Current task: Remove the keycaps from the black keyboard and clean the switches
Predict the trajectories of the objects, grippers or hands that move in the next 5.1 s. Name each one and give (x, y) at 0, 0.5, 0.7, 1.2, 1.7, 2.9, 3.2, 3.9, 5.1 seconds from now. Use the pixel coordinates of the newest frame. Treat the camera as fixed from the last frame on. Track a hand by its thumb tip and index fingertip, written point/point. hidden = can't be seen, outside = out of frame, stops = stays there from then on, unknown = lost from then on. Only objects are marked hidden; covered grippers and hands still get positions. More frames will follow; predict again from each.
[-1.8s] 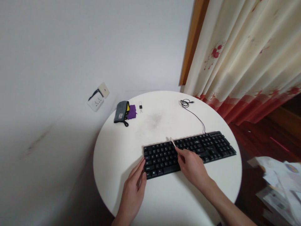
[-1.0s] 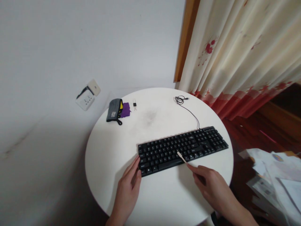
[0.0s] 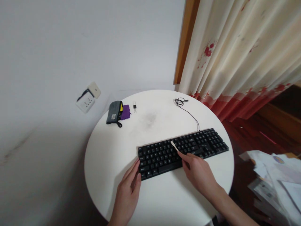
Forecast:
white toothbrush: (177, 149) (187, 162) (191, 166) (178, 142) (187, 154) (182, 143) (186, 149) (204, 169) (199, 158)
right hand: (185, 160)/(178, 153) (199, 176)/(188, 166) (203, 181)/(193, 171) (185, 151)/(179, 144) (198, 165)/(188, 157) (188, 151)/(182, 144) (195, 160)/(187, 152) (214, 184)/(204, 174) (208, 169)/(198, 160)

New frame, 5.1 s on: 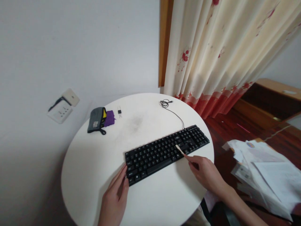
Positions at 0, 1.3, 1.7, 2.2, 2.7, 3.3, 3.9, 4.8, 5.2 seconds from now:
white toothbrush: (183, 154) (178, 143) (192, 162) (179, 137) (188, 135) (198, 160) (186, 136) (188, 131) (200, 149)
right hand: (192, 162)/(183, 156) (184, 151)/(178, 145) (201, 175)/(193, 166) (184, 144)/(179, 138) (192, 142)/(186, 136) (208, 172)/(198, 163) (191, 142)/(185, 136) (192, 137)/(187, 132) (206, 157)/(199, 149)

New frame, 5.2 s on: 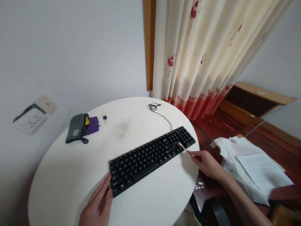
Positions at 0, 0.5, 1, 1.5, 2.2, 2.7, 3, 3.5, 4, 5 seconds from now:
white toothbrush: (186, 150) (189, 156) (196, 152) (185, 144) (196, 141) (194, 149) (201, 153) (194, 144) (207, 147) (205, 145)
left hand: (112, 191)/(111, 176) (120, 192)/(116, 172) (121, 192)/(120, 174) stops
right hand: (192, 157)/(186, 150) (195, 166)/(188, 158) (201, 162)/(194, 153) (191, 151)/(185, 144) (200, 150)/(194, 143) (202, 157)/(194, 150) (209, 160)/(200, 153) (200, 152)/(194, 145) (212, 155)/(204, 148) (211, 155)/(204, 146)

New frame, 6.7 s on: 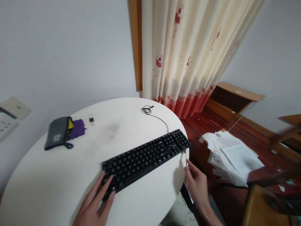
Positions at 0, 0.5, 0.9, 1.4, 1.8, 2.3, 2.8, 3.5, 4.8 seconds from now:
white toothbrush: (187, 161) (187, 158) (176, 168) (153, 188) (127, 208) (139, 200) (135, 203) (150, 190) (197, 155)
left hand: (112, 194)/(111, 175) (110, 195)/(110, 176) (104, 196)/(106, 177) (98, 195)/(102, 180) (96, 198)/(103, 181) (97, 199)/(104, 182) (97, 200)/(103, 183) (96, 201)/(103, 183) (96, 198)/(102, 182)
right hand: (185, 166)/(185, 159) (183, 161)/(186, 156) (171, 173)/(174, 165) (145, 201)/(149, 187) outside/(122, 214) (142, 220)/(137, 203) outside/(132, 207) (157, 204)/(150, 191) (201, 164)/(198, 155)

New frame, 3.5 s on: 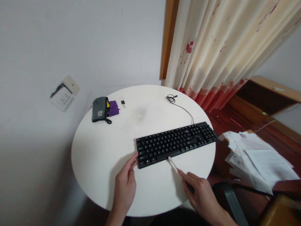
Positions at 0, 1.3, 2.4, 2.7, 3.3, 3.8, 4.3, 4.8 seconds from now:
white toothbrush: (177, 169) (227, 148) (212, 128) (173, 126) (148, 131) (174, 124) (197, 119) (215, 116)
left hand: (134, 166)/(137, 154) (134, 165)/(136, 153) (138, 164)/(140, 155) (143, 166)/(141, 155) stops
right hand: (185, 182)/(177, 170) (229, 158)/(225, 149) (216, 137)/(213, 130) (181, 130)/(175, 128) (157, 131)/(152, 136) (182, 124)/(176, 128) (201, 118)/(197, 121) (222, 113)/(217, 116)

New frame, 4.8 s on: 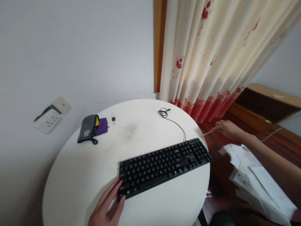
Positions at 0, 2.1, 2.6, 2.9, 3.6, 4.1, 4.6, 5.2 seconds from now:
white toothbrush: (209, 132) (183, 111) (175, 113) stops
black wired keyboard: (166, 166) (166, 166) (166, 166) (166, 166) (166, 166) (170, 164) (169, 159) (171, 158)
right hand: (217, 129)/(212, 132) (186, 115)/(186, 116) (175, 115)/(176, 115) (176, 115)/(177, 115) (183, 129)/(183, 128) (198, 149)/(201, 144) (200, 144)/(202, 137) (202, 147)/(200, 143)

